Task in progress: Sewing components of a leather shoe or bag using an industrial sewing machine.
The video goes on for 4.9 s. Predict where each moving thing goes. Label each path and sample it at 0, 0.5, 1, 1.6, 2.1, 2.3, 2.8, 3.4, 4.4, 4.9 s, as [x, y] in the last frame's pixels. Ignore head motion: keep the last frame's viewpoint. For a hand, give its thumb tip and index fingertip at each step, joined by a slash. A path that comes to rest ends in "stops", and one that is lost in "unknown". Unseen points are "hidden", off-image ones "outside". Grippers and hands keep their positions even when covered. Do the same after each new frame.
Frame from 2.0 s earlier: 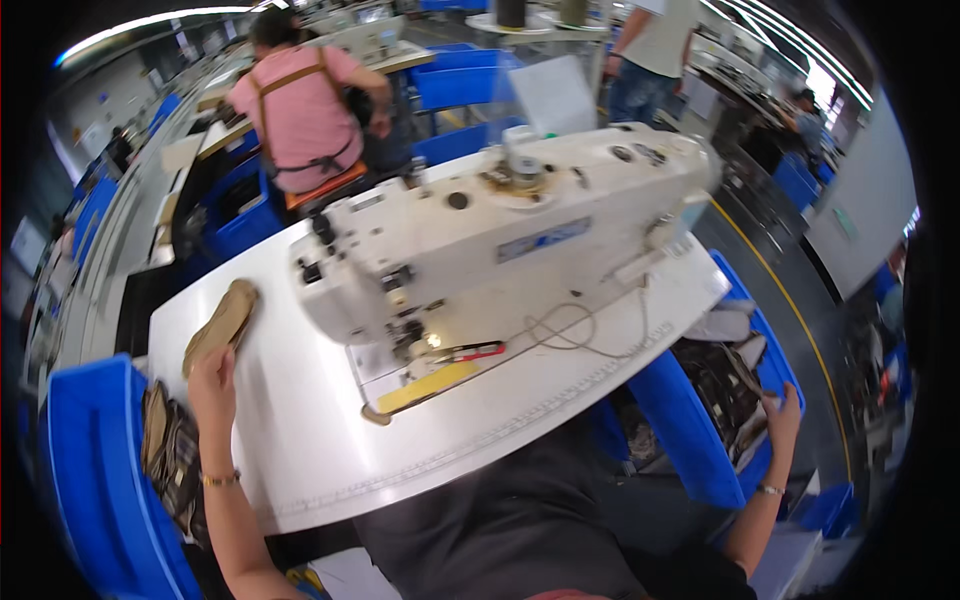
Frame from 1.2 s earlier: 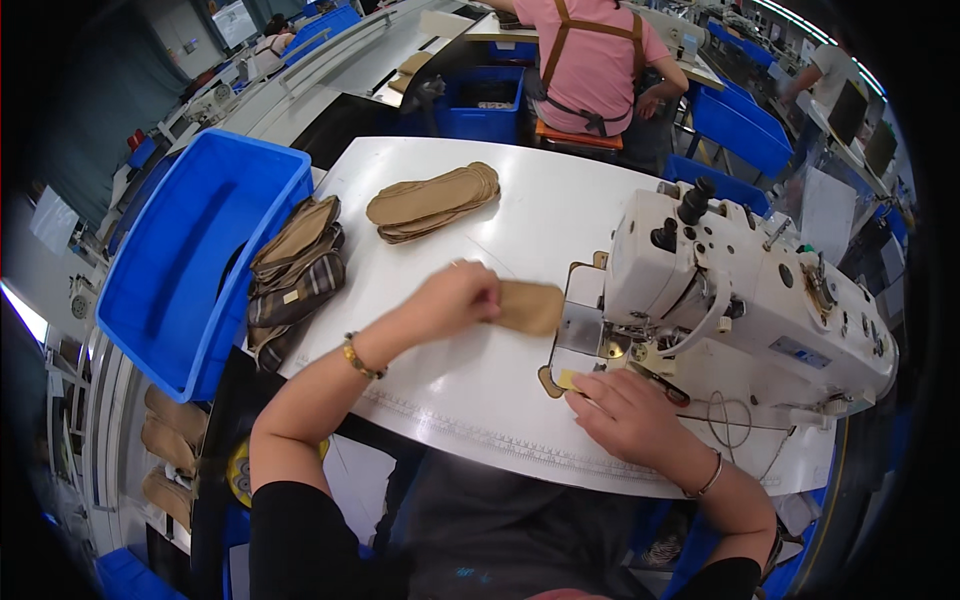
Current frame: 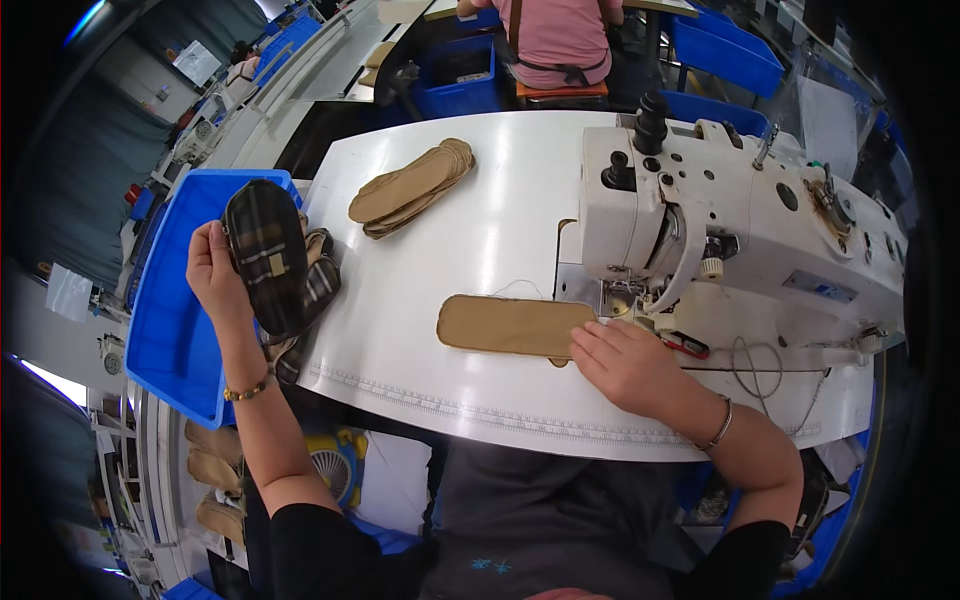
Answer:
dark plaid zippered pouch piece: [267, 258] [544, 423] [542, 421] [520, 428] [528, 445] [516, 434] [505, 361] [509, 337] [512, 352] [511, 342]
left hand: [212, 224]/[229, 227] [558, 370]/[553, 381] [556, 414]/[536, 395] [558, 431]/[557, 423] [537, 481]/[563, 461] [552, 417]/[553, 418] [571, 332]/[563, 340] [580, 309]/[583, 312] [574, 323]/[565, 318] [588, 316]/[591, 303]
right hand: [591, 365]/[581, 346] [570, 434]/[551, 374] [568, 425]/[572, 397] [563, 443]/[579, 445] [571, 469]/[590, 463] [560, 452]/[583, 445] [581, 376]/[589, 340] [595, 384]/[592, 362] [600, 369]/[592, 344] [596, 367]/[595, 352]

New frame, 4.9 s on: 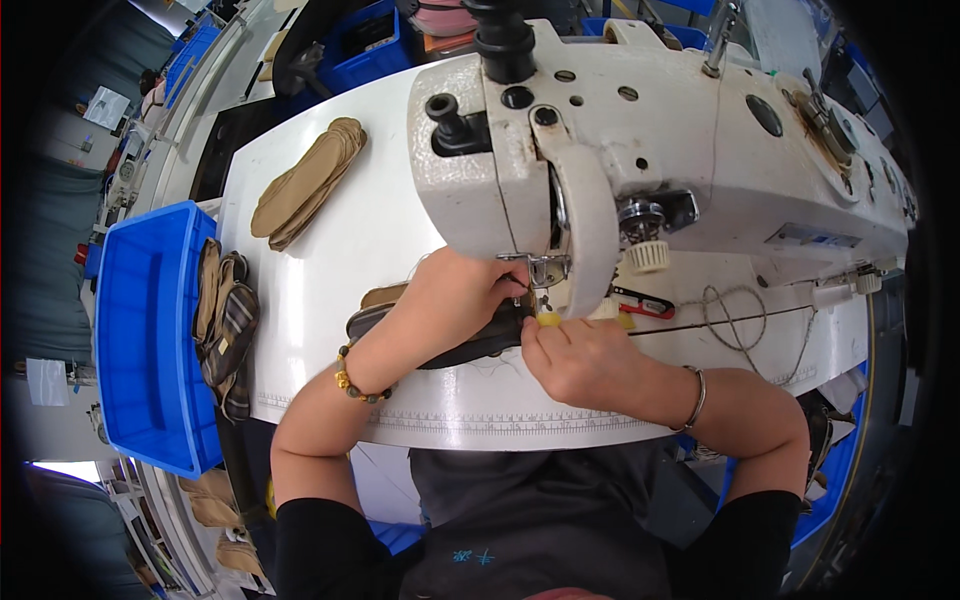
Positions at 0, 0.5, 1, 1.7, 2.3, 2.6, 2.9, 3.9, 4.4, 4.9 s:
tan oblong fabric panel: [446, 307] [446, 308] [445, 308] [444, 279] [450, 269] [452, 268] [450, 264] [450, 265] [450, 266] [441, 279]
dark plaid zippered pouch piece: [441, 333] [442, 333] [442, 333] [446, 303] [446, 292] [444, 288] [444, 284] [442, 285] [442, 286] [438, 297]
left hand: [522, 287]/[524, 271] [515, 285]/[514, 263] [517, 281]/[516, 255] [517, 240]/[526, 207] [524, 221]/[532, 187] [498, 284]/[507, 252] [512, 286]/[519, 262] [513, 284]/[514, 260] [507, 286]/[517, 264] [511, 275]/[515, 251]
right hand: [543, 344]/[538, 328] [550, 340]/[542, 320] [554, 346]/[540, 318] [561, 319]/[541, 284] [572, 306]/[547, 277] [557, 298]/[546, 280] [551, 293]/[571, 291] [558, 318]/[545, 289] [563, 311]/[548, 287] [562, 322]/[563, 315]

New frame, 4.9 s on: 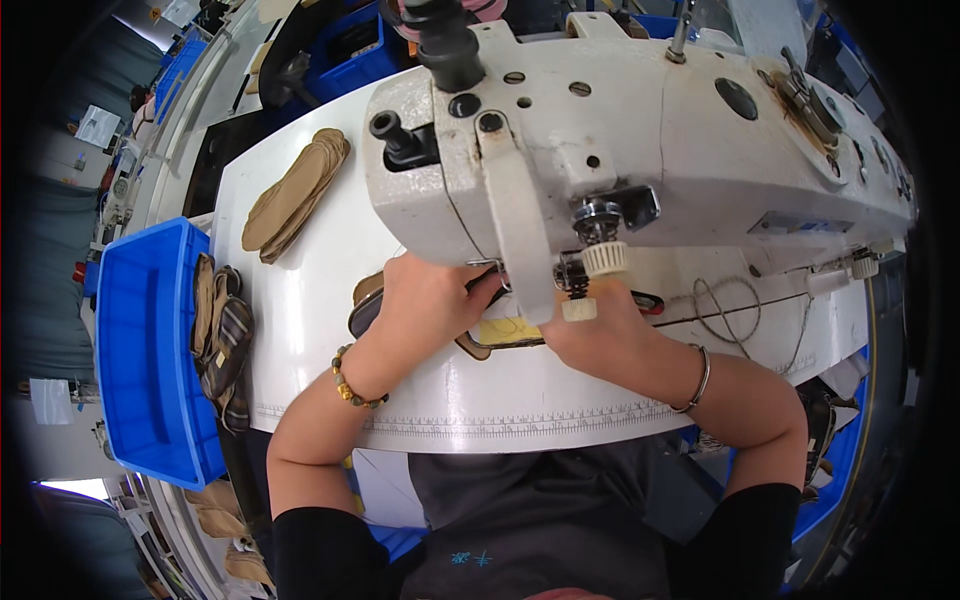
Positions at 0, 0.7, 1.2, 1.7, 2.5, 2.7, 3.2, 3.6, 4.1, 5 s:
tan oblong fabric panel: [427, 285] hidden hidden hidden hidden hidden [492, 356] [497, 354] [492, 330] [474, 319]
dark plaid zippered pouch piece: [426, 303] [434, 333] [445, 337] [446, 337] [463, 344] [481, 351] [479, 359] [487, 354] [489, 330] [487, 319]
left hand: [497, 277]/[499, 254] [489, 273]/[495, 249] [505, 279]/[499, 242] [507, 280]/[501, 243] [505, 271]/[490, 239] [494, 270]/[489, 235] [487, 278]/[483, 248] [485, 328]/[518, 294] [485, 393]/[514, 317] [493, 381]/[519, 339]
right hand: [552, 322]/[553, 315] [540, 319]/[509, 294] [523, 321]/[513, 301] [529, 324]/[512, 295] [535, 320]/[517, 290] [539, 328]/[532, 308] [530, 367]/[540, 355] [534, 367]/[549, 356] [537, 351]/[546, 342] [531, 398]/[537, 386]

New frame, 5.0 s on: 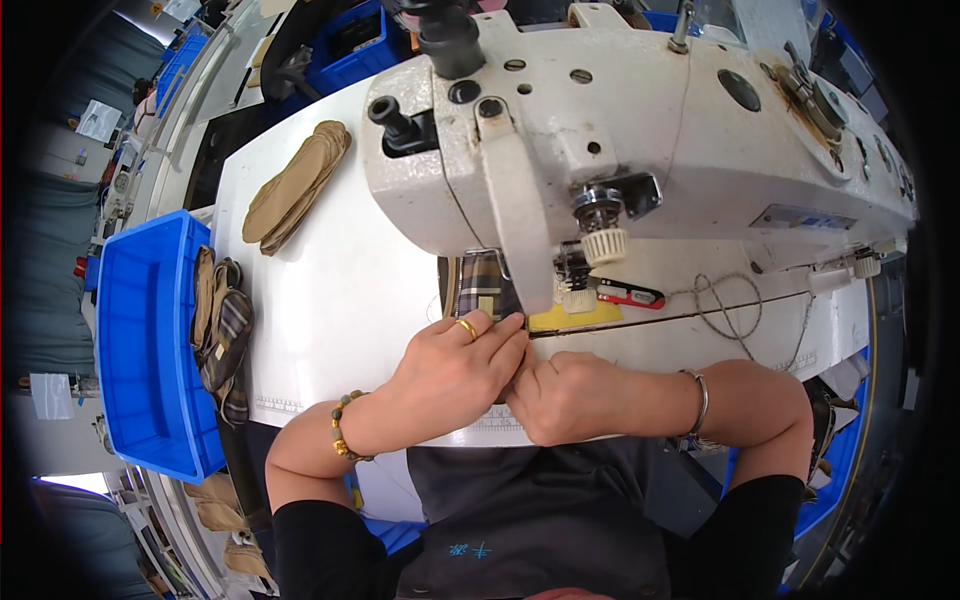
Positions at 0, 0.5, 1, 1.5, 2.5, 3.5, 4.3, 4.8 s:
dark plaid zippered pouch piece: [486, 312] [490, 305] [482, 276] [491, 276] [493, 269] [496, 270] [477, 264] [478, 266]
left hand: [491, 374]/[518, 332] [505, 355]/[519, 323] [502, 323]/[523, 292] [503, 338]/[515, 316] [504, 299]/[514, 277] [471, 291]/[480, 272] [492, 300]/[477, 294] [504, 307]/[506, 270]
right hand: [530, 392]/[536, 380] [536, 384]/[542, 372] [539, 351]/[543, 339] [539, 377]/[538, 355] [534, 343]/[534, 324] [530, 281]/[538, 283] [538, 288]/[533, 282] [537, 289]/[536, 282]

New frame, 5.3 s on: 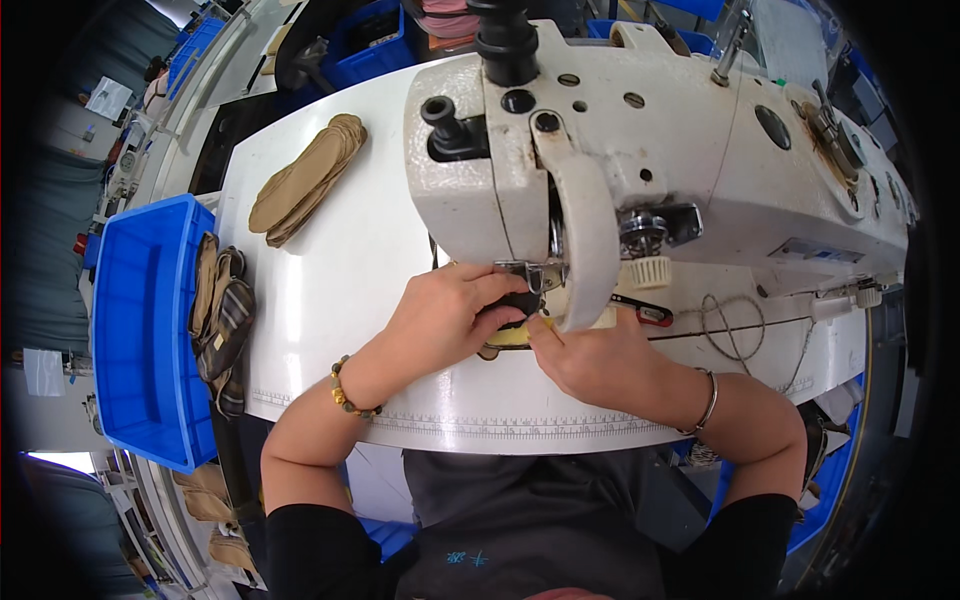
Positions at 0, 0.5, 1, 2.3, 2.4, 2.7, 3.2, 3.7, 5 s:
dark plaid zippered pouch piece: [489, 274] [497, 277] [501, 275] [496, 267] [498, 267] [494, 266] [497, 266] [497, 268] [434, 237]
left hand: [509, 315]/[515, 291] [505, 303]/[512, 288] [514, 306]/[518, 290] [523, 286]/[523, 265] [520, 285]/[522, 263] [516, 278]/[519, 258] [520, 270]/[518, 251] [516, 289]/[518, 271] [514, 269]/[508, 238]
right hand: [558, 348]/[539, 314] [554, 351]/[536, 317] [554, 338]/[536, 310] [550, 291]/[544, 289] [549, 294]/[545, 289] [549, 293]/[546, 285] [543, 291]/[538, 284] [569, 311]/[546, 286] [555, 327]/[532, 297]

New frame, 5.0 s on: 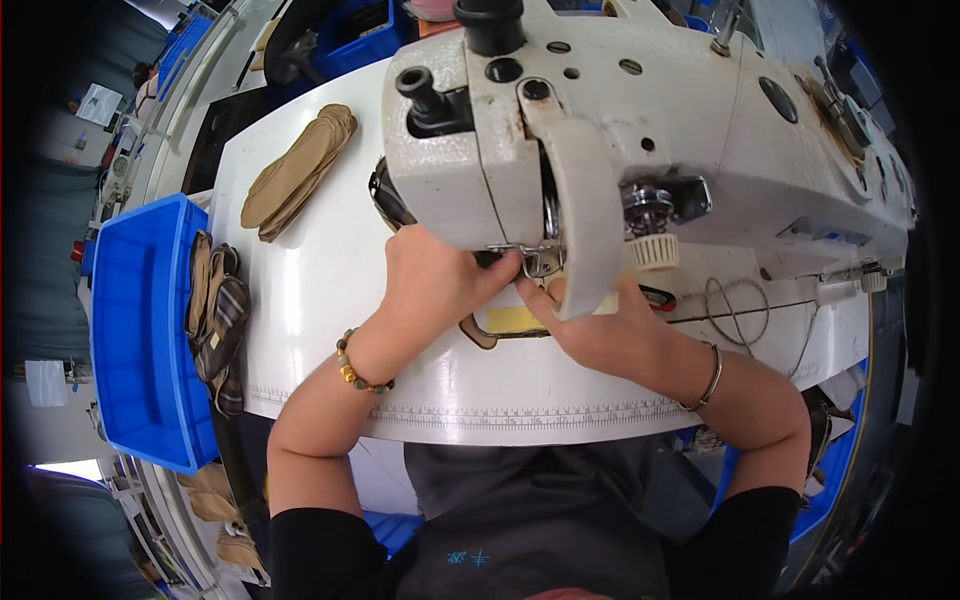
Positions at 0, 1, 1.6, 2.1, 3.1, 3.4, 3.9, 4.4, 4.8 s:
dark plaid zippered pouch piece: [427, 225] [428, 241] [426, 252] [427, 255] [432, 267] [435, 266] [424, 271] [419, 275] [426, 279]
left hand: [512, 255]/[504, 223] [499, 298]/[515, 272] [507, 288]/[520, 264] [497, 290]/[514, 270] [503, 293]/[522, 266] [505, 293]/[524, 268] [501, 286]/[503, 264] [489, 301]/[502, 279] [505, 303]/[527, 275]
right hand: [556, 314]/[531, 284] [556, 313]/[533, 281] [553, 310]/[540, 285] [534, 317]/[514, 290] [552, 313]/[530, 286] [547, 312]/[538, 294] [546, 304]/[533, 286] [550, 324]/[544, 307] [552, 319]/[538, 296]

